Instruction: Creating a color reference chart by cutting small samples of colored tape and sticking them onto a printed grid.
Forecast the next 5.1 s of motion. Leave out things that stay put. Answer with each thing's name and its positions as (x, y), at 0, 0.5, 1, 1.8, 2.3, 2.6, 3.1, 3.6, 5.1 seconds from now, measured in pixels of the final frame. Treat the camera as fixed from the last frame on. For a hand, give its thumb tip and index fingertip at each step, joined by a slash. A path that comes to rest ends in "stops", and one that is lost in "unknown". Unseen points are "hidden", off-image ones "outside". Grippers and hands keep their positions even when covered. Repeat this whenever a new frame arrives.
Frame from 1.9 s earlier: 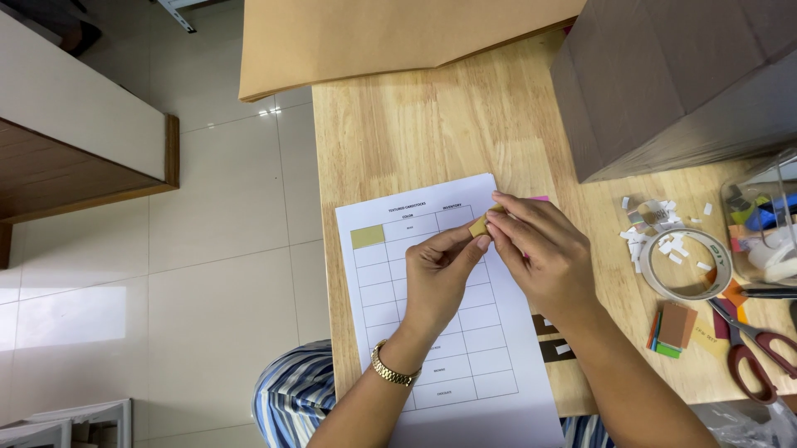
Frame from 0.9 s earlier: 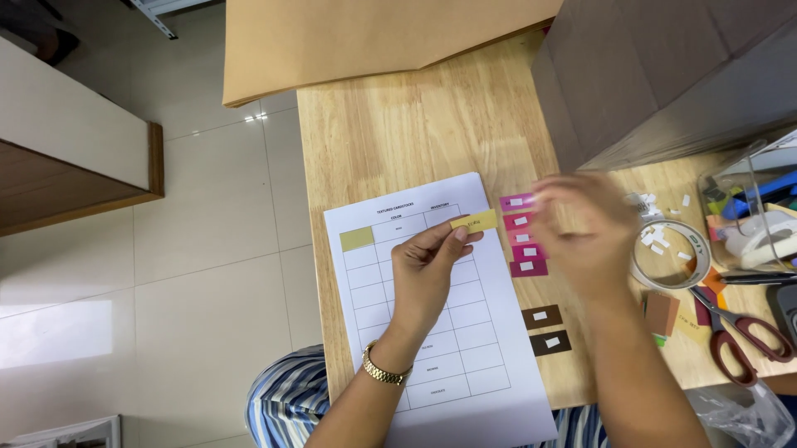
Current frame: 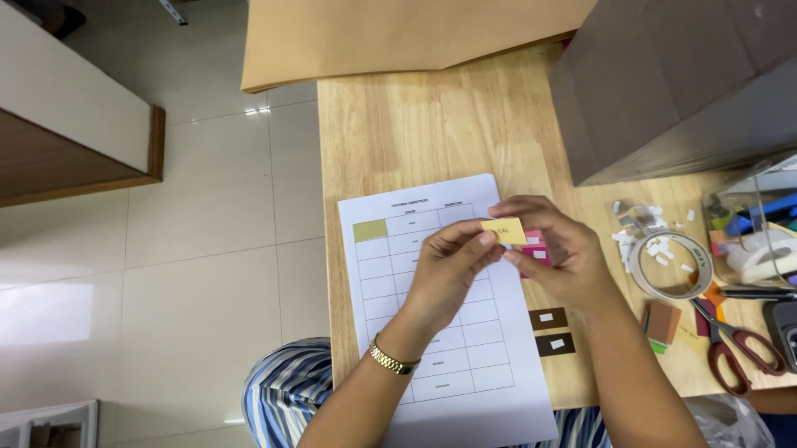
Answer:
pale yellow cardstock swatch: (503, 231) (429, 234) (367, 235) stops
left hand: (493, 236)/(498, 222) (372, 240)/(373, 196) (341, 249)/(335, 234) (338, 246)/(331, 231) (335, 244)/(334, 232) (335, 244)/(334, 231) (340, 244)/(340, 235) (344, 248)/(341, 238) (515, 192)/(518, 176)
right hand: (505, 250)/(506, 229) (497, 225)/(497, 205) (370, 238)/(359, 230) (366, 235)/(354, 230) (367, 234)/(355, 229) (366, 236)/(354, 229) (363, 243)/(350, 228) (406, 247)/(378, 223) (559, 197)/(555, 179)

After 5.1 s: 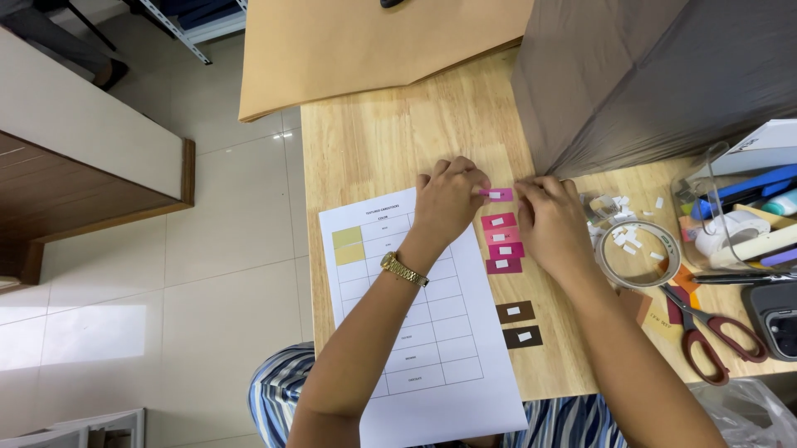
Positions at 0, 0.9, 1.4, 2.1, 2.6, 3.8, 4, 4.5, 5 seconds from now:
bright orchid-pink cardstock swatch: (497, 194) (493, 193) (484, 182) (448, 212) (439, 219) (451, 224) (451, 227) (457, 256) (454, 271)
left hand: (482, 203)/(485, 188) (481, 202)/(483, 188) (477, 188)/(483, 174) (448, 229)/(444, 216) (440, 234)/(435, 217) (432, 233)/(440, 222) (430, 233)/(439, 225) (444, 253)/(456, 251) (389, 226)/(395, 216)
right hand: (521, 205)/(517, 188) (511, 206)/(511, 191) (501, 185)/(502, 171) (448, 220)/(443, 210) (447, 220)/(440, 218) (624, 203)/(602, 192) (620, 191)/(605, 173) (447, 269)/(449, 252) (449, 249)/(444, 243)

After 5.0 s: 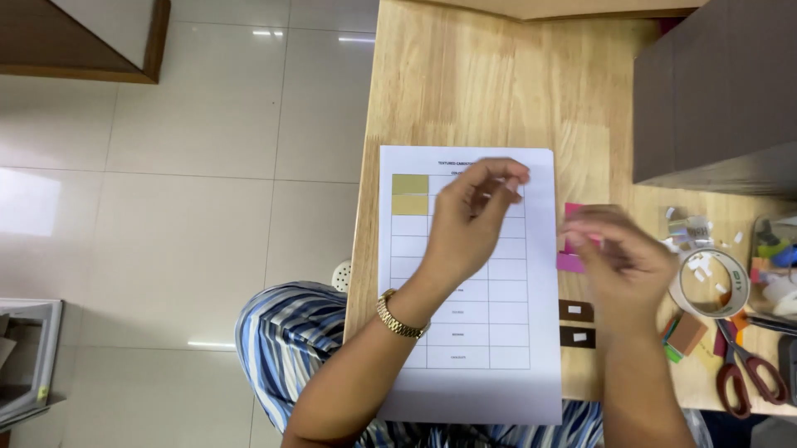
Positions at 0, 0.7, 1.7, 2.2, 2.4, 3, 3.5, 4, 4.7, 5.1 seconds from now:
bright orchid-pink cardstock swatch: (570, 261) (577, 257) (585, 273) (617, 292) (611, 292) (558, 306) (529, 332) (491, 336) (416, 274) (410, 247)
left hand: (510, 188)/(528, 181) (563, 262)/(555, 254) (563, 269)/(557, 254) (610, 321)/(623, 278) (602, 305)/(612, 287) (561, 324)/(545, 287) (552, 354)/(497, 308) (486, 340)/(495, 263) (400, 258)/(408, 213) (391, 236)/(381, 193)
right hand: (567, 234)/(571, 228) (581, 269)/(581, 253) (601, 284)/(604, 285) (634, 290)/(633, 306) (621, 296)/(633, 308) (578, 323)/(587, 292) (568, 317)/(557, 273) (503, 333)/(502, 322) (424, 272)/(415, 260) (412, 245)/(411, 235)

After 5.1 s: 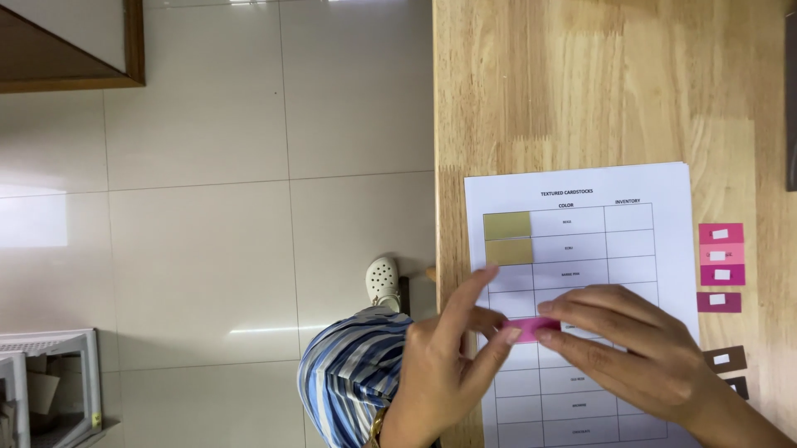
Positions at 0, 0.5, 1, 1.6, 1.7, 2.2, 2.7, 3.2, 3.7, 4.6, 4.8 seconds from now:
bright orchid-pink cardstock swatch: (532, 330) (508, 272) (505, 272) stops
raspberry-red cardstock swatch: (721, 233) (721, 233) (721, 233) (721, 233) (721, 233) (721, 233) (721, 233) (732, 217) (743, 215) (752, 220) (760, 223)
left hand: (512, 326)/(492, 269) (478, 285)/(473, 270) (476, 285)/(472, 269) (475, 281)/(481, 268) (476, 279)/(480, 266) (475, 277)/(483, 266) (488, 298)/(494, 278) (495, 313)/(503, 289) (498, 320)/(501, 297) (718, 222)/(720, 205) (741, 222)/(733, 207)
right hand: (542, 336)/(543, 327) (521, 280)/(508, 270) (519, 276)/(503, 266) (521, 273)/(496, 261) (519, 277)/(497, 262) (533, 285)/(522, 267) (773, 263)/(748, 230) (754, 235)/(751, 209) (765, 233)/(761, 222) (779, 248)/(777, 240) (786, 252)/(789, 239)

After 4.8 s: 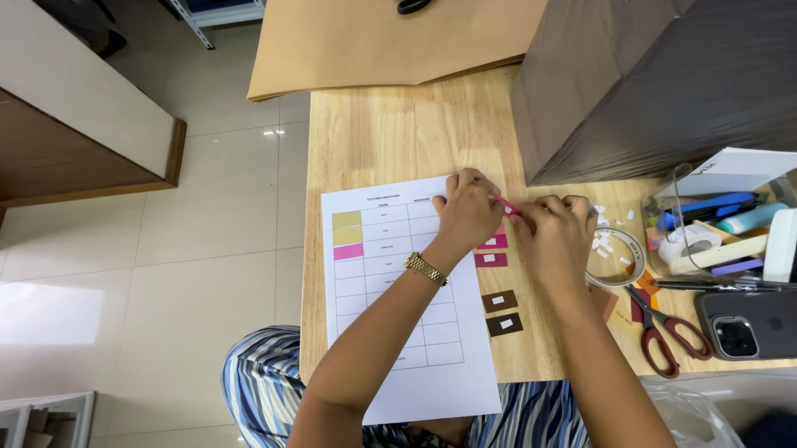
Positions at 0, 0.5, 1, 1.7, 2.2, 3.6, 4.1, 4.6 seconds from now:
raspberry-red cardstock swatch: (507, 207) (502, 208) (505, 207) (517, 205) (518, 209) (462, 312) (336, 257) (336, 259)
left hand: (497, 208)/(497, 201) (489, 209)/(491, 195) (504, 221)/(496, 192) (518, 218)/(510, 191) (520, 221)/(510, 191) (440, 315)/(444, 303) (303, 274)/(304, 258) (309, 272)/(311, 257)
right hand: (518, 220)/(519, 212) (508, 213)/(511, 204) (510, 207)/(509, 203) (528, 210)/(524, 206) (530, 211)/(527, 211) (465, 318)/(463, 300) (326, 257)/(322, 254) (325, 256)/(320, 251)

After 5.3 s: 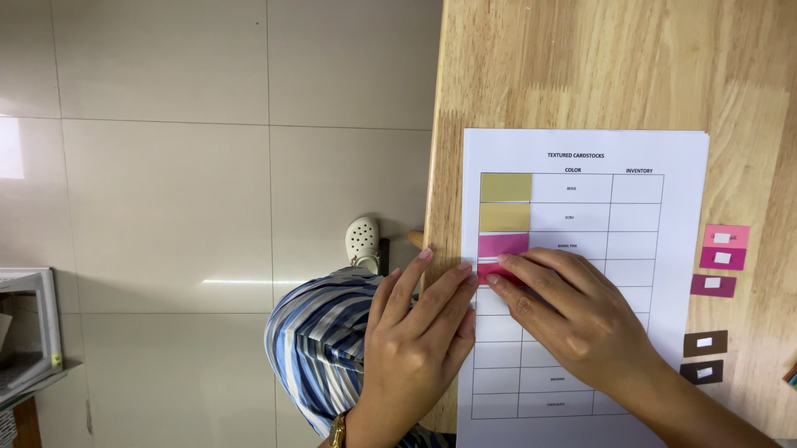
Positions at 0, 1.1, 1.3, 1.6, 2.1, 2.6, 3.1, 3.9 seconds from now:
light coral-pink cardstock swatch: (726, 236) (726, 236) (726, 236) (726, 236) (743, 232) (723, 220) (761, 231) (748, 249)
left hand: (471, 305)/(476, 278) (472, 301)/(478, 288) (480, 314)/(477, 311) (488, 329)/(490, 303) (495, 336)/(501, 302) (492, 338)/(501, 307) (730, 354)/(768, 303) (767, 299)/(787, 250)
right hand: (502, 286)/(494, 275) (538, 290)/(528, 277) (535, 299)/(536, 290) (618, 286)/(600, 259) (783, 265)/(792, 231) (762, 245)/(761, 238) outside (782, 275)/(796, 275)

